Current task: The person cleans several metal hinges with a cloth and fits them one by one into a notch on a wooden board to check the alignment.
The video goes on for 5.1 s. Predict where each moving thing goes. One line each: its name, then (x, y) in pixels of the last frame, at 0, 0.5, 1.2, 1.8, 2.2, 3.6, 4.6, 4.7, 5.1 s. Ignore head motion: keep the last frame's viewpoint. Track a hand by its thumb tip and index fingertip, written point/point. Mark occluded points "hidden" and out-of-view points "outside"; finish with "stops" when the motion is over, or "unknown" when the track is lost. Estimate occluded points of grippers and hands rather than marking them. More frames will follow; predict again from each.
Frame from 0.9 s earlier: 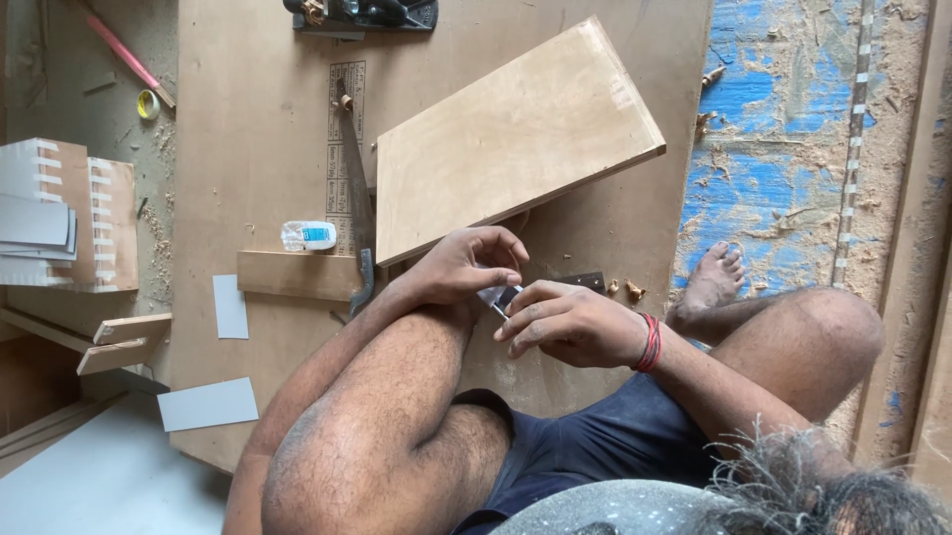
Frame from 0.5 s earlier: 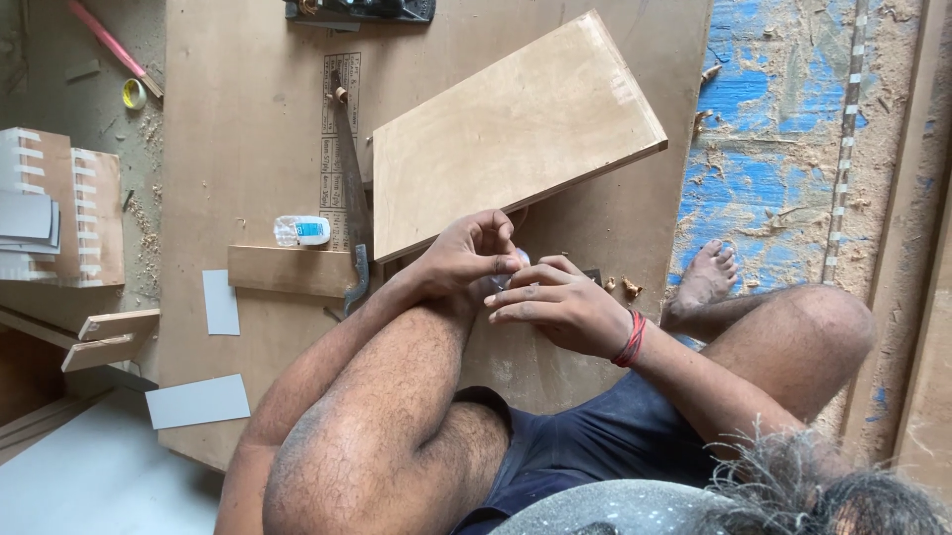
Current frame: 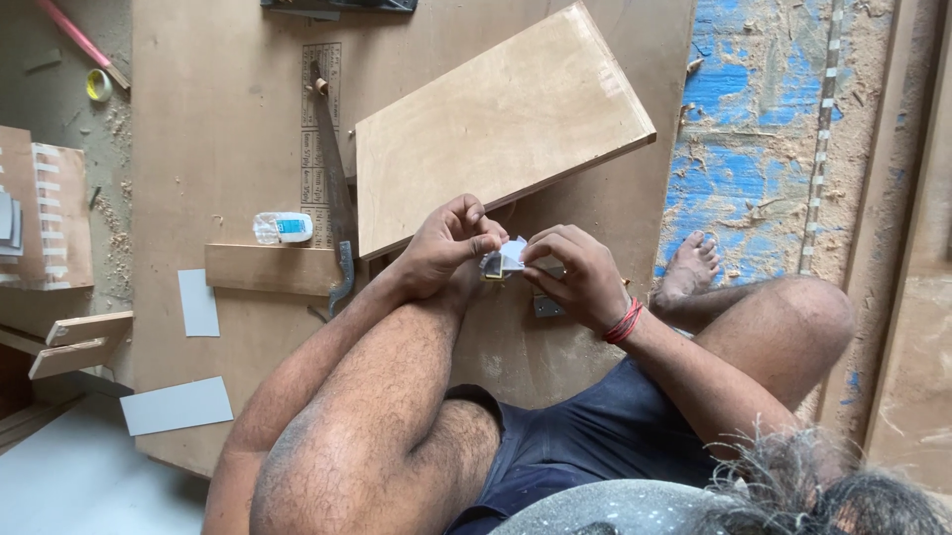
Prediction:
small translucent white plastic wrapper: (507, 257) (524, 235) (553, 241) (554, 242) (553, 244) (557, 234) (537, 271) stops
left hand: (491, 238)/(476, 223) (506, 236)/(502, 228) (498, 233)/(503, 234) (496, 235)/(503, 238) (498, 242)/(506, 242) (523, 246)/(518, 269) (520, 260)/(521, 255) stops
right hand: (525, 272)/(529, 257) (538, 251)/(546, 246) (559, 279)/(567, 269) (561, 268)/(568, 270) (561, 268)/(573, 265) (571, 234)/(571, 253) (756, 468)/(728, 468) (758, 467)/(731, 468) unknown

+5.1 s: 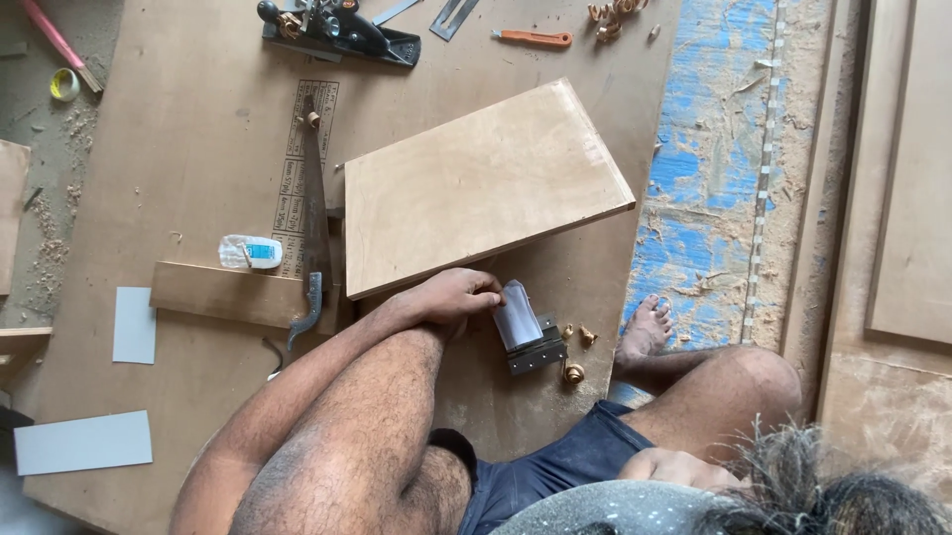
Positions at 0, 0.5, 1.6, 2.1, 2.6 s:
left hand: (497, 299)/(500, 296) (495, 298)/(498, 294) (492, 308)/(496, 308) (597, 438)/(635, 411) (490, 439)/(518, 424)

